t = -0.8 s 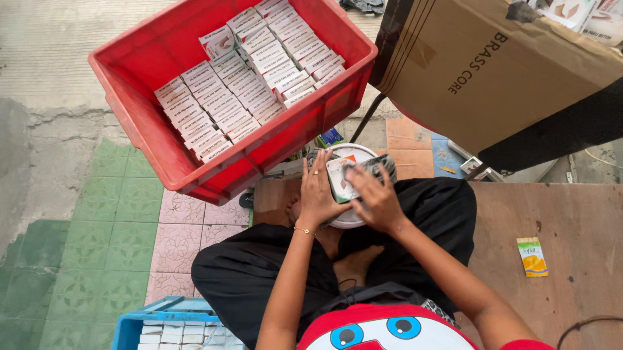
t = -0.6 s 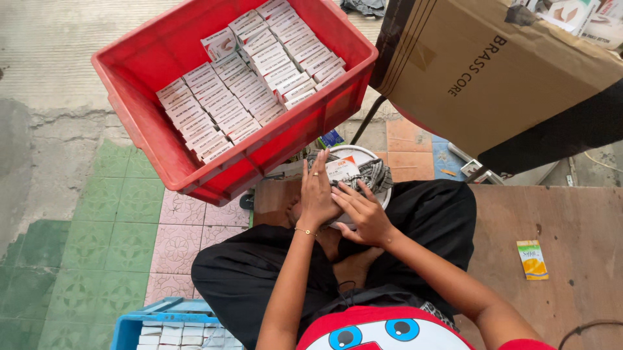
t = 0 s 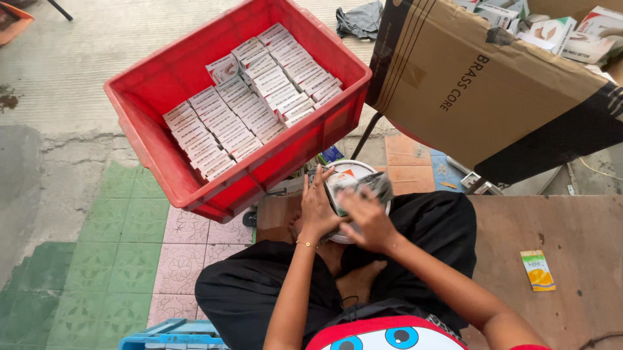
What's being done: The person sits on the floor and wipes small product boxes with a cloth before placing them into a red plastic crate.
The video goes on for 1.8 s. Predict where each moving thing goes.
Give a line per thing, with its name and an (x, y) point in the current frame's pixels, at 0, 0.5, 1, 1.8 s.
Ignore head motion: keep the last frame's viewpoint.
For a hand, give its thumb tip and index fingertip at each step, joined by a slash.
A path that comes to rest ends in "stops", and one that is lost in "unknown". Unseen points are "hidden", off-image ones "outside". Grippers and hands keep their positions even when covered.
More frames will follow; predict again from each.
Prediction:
right hand: (339, 227)/(336, 200) (332, 213)/(330, 187) (329, 209)/(334, 180) (340, 238)/(336, 213)

